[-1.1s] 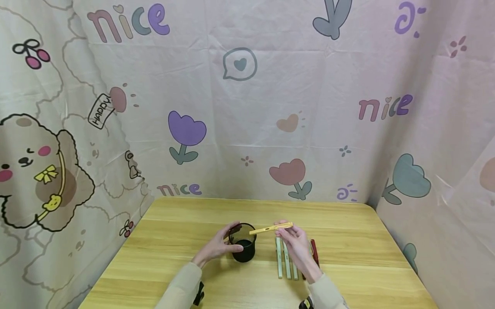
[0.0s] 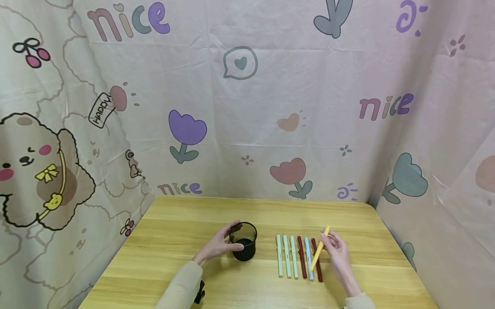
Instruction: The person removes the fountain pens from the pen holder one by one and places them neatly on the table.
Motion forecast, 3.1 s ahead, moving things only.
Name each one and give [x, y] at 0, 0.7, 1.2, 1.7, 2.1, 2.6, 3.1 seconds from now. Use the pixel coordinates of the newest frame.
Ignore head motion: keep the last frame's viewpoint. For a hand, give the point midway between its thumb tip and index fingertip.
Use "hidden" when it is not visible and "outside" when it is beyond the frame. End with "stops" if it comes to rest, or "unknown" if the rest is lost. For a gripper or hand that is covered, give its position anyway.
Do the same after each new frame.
yellow fountain pen: [319, 249] [328, 254] [328, 257] [329, 259] stops
right hand: [317, 235] [324, 242] [322, 245] [321, 247] stops

